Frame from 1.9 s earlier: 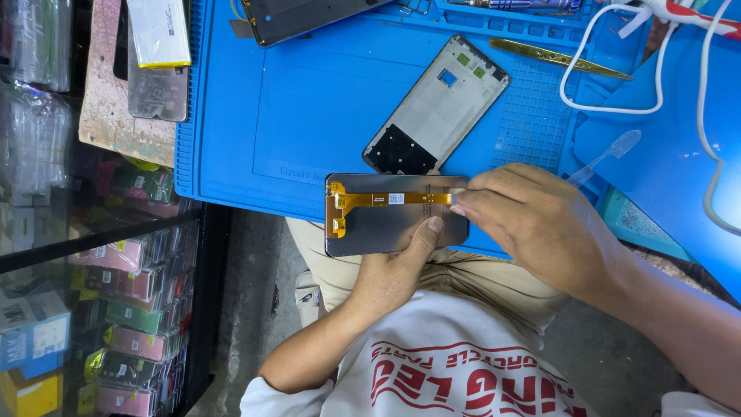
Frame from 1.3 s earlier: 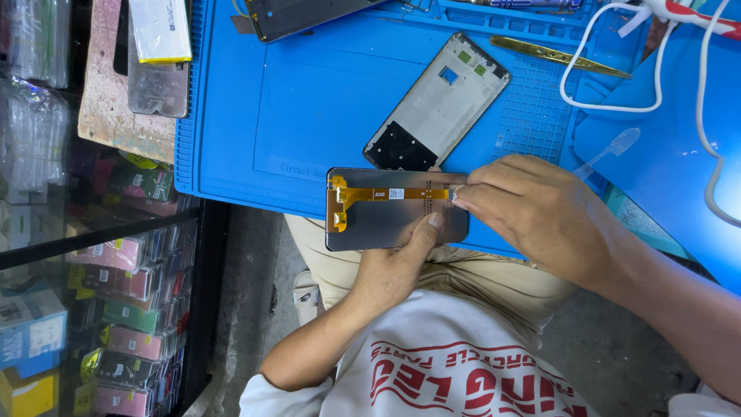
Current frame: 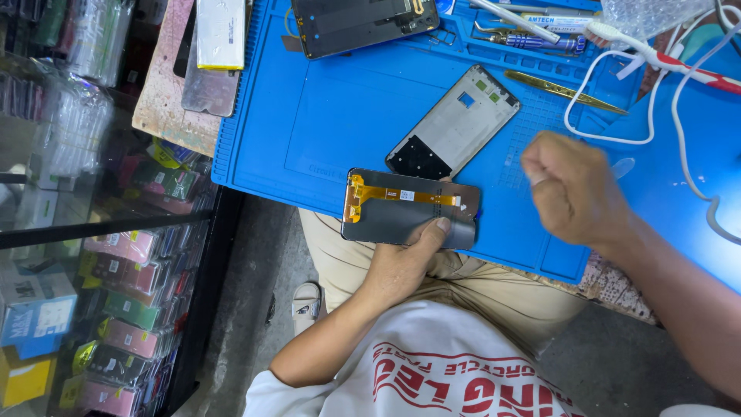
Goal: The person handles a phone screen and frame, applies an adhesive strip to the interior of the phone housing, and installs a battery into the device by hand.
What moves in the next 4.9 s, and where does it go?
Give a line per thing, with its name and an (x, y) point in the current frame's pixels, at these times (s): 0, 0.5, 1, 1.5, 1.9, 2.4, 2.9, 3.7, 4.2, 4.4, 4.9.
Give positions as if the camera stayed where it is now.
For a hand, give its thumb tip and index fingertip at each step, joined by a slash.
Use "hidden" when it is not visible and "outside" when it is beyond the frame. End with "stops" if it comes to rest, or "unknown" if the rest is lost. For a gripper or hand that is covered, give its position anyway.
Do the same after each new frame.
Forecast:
phone screen with orange flex cable: (411, 210) (409, 208) (423, 204) (423, 202) (387, 216) (376, 228) (399, 218) (414, 212) (406, 212) (402, 215) (409, 217)
left hand: (443, 224)/(449, 200) (442, 223)/(451, 218) (454, 221)/(459, 202) (452, 215)/(454, 202) (425, 215)/(427, 191) (410, 219)/(396, 183) (434, 217)/(427, 179) (451, 219)/(459, 200) (444, 214)/(444, 178) (439, 217)/(435, 175) (446, 223)/(455, 203)
right hand: (526, 180)/(526, 178) (470, 217)/(468, 201) (475, 207)/(480, 201) (483, 194)/(489, 187) (541, 155)/(546, 159) (582, 127)/(583, 78) (495, 190)/(496, 172) (479, 199)/(480, 175) (512, 170)/(515, 160) (478, 204)/(483, 152) (473, 174)/(465, 169)

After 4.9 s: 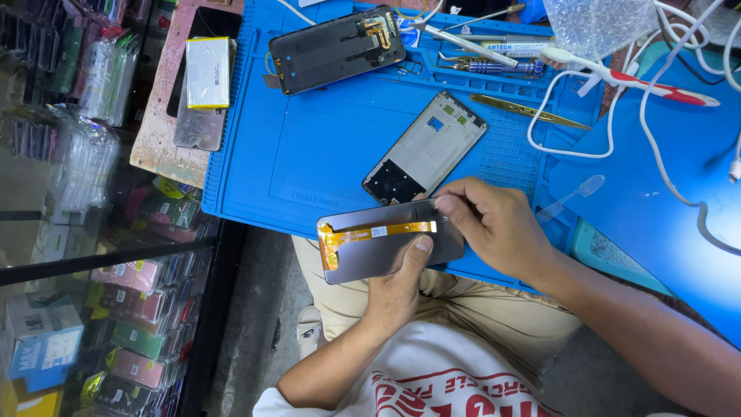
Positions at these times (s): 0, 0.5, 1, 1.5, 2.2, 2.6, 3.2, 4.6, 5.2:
phone screen with orange flex cable: (390, 240) (379, 239) (386, 230) (406, 243) (405, 230) (418, 239) (394, 229) (512, 170) (426, 203)
silver and black phone frame: (425, 151) (425, 151) (425, 151) (425, 151) (425, 151) (425, 151) (425, 151) (425, 151) (353, 115)
left hand: (424, 244)/(434, 225) (415, 236)/(417, 206) (414, 226)/(406, 186) (452, 241)/(464, 221) (442, 225)/(457, 217) (457, 236)/(471, 233) (430, 221)/(443, 209) (417, 212)/(392, 149) (385, 189)/(376, 128)
right hand: (445, 197)/(439, 193) (448, 231)/(433, 177) (486, 177)/(484, 192) (460, 194)/(468, 151) (467, 207)/(491, 127) (495, 168)/(485, 132) (458, 205)/(465, 140) (581, 126)/(566, 148) (479, 184)/(467, 182)

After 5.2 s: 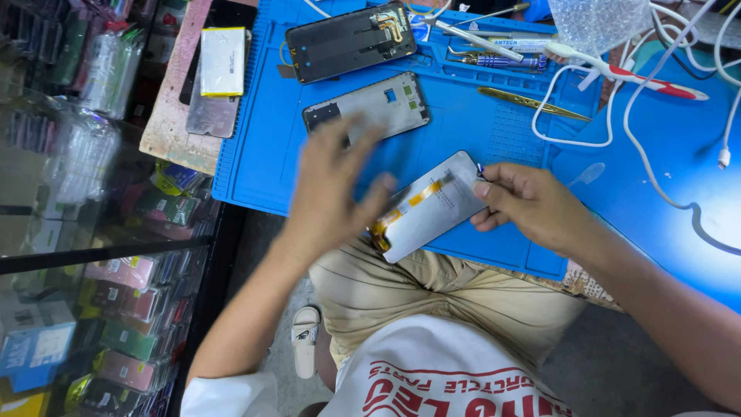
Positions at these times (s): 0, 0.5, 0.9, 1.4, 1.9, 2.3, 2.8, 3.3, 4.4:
phone screen with orange flex cable: (428, 206) (442, 204) (444, 202) (448, 202) (445, 201) (448, 201) (447, 202) (447, 200) (450, 206)
left hand: (389, 190)/(383, 131) (453, 239)/(448, 185) stops
right hand: (480, 188)/(467, 186) (476, 244)/(469, 196) (468, 234)/(463, 187) (474, 243)/(471, 193) (470, 227)/(467, 182) (468, 227)/(468, 181) (455, 205)/(475, 143) (453, 228)/(459, 165) (477, 204)/(478, 134)

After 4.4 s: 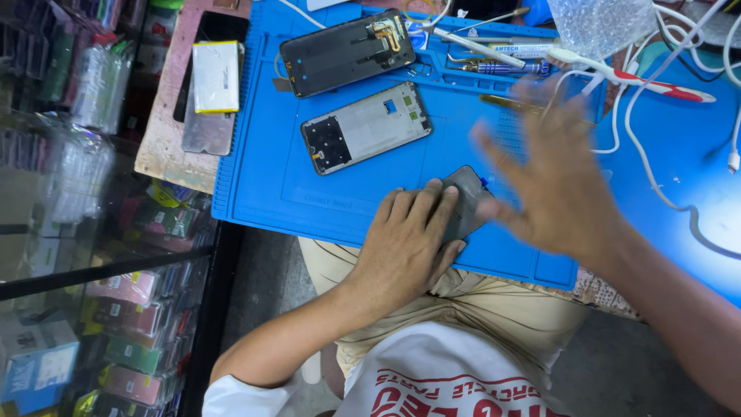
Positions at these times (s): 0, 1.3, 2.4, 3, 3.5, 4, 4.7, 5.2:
phone screen with orange flex cable: (454, 212) (402, 234) (414, 123) (464, 83) (484, 95) hidden hidden hidden
silver and black phone frame: (366, 127) (382, 123) (497, 68) (488, 97) (501, 100) (425, 153) (416, 143) (414, 148)
left hand: (459, 246)/(450, 191) (366, 257)/(376, 220) (423, 174)/(406, 101) (471, 144)/(446, 78) (483, 168)/(466, 107) (363, 142)/(418, 147) (351, 155)/(370, 152) (348, 158)/(370, 155)
right hand: (483, 210)/(481, 139) (408, 135)/(412, 102) (525, 89)/(455, 87) (491, 138)/(454, 87) (492, 130)/(464, 84) (474, 121)/(457, 106) (472, 115)/(459, 118) (467, 117)/(445, 118)

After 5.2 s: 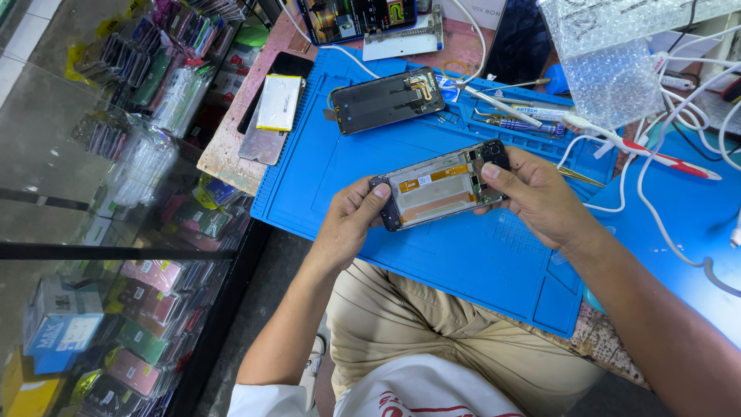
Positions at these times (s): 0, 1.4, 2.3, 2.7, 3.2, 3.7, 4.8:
left hand: (382, 186)/(400, 188) (452, 209)/(459, 193) (445, 199)/(447, 182) (450, 199)/(450, 183) stops
right hand: (489, 167)/(471, 166) (477, 180)/(464, 173) (464, 196)/(464, 174) (468, 189)/(465, 168) stops

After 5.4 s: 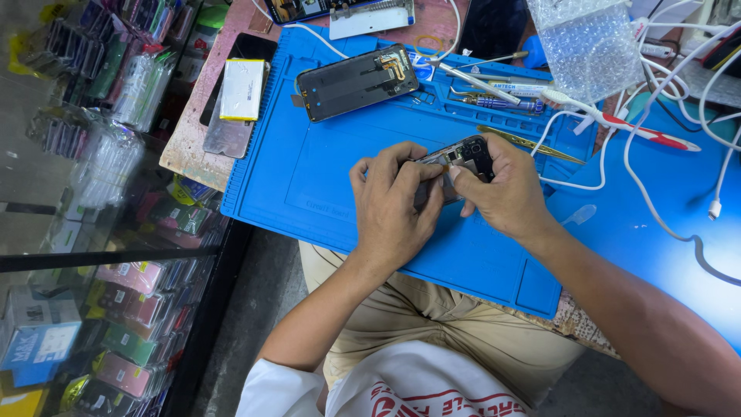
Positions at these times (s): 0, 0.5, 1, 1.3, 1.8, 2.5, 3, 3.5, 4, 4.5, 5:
silver battery with yellow edges: (242, 89) (242, 89) (242, 89) (242, 89) (242, 89) (242, 89) (242, 89) (242, 89) (242, 89) (249, 83) (264, 127)
left hand: (439, 188)/(433, 169) (435, 188)/(430, 170) (436, 189)/(430, 170) (435, 186)/(430, 170) (437, 186)/(432, 169) (446, 173)/(437, 150) (447, 172)/(436, 163) (448, 172)/(435, 157) (386, 135)/(374, 102) (266, 89)/(227, 63) (254, 122)/(234, 92)

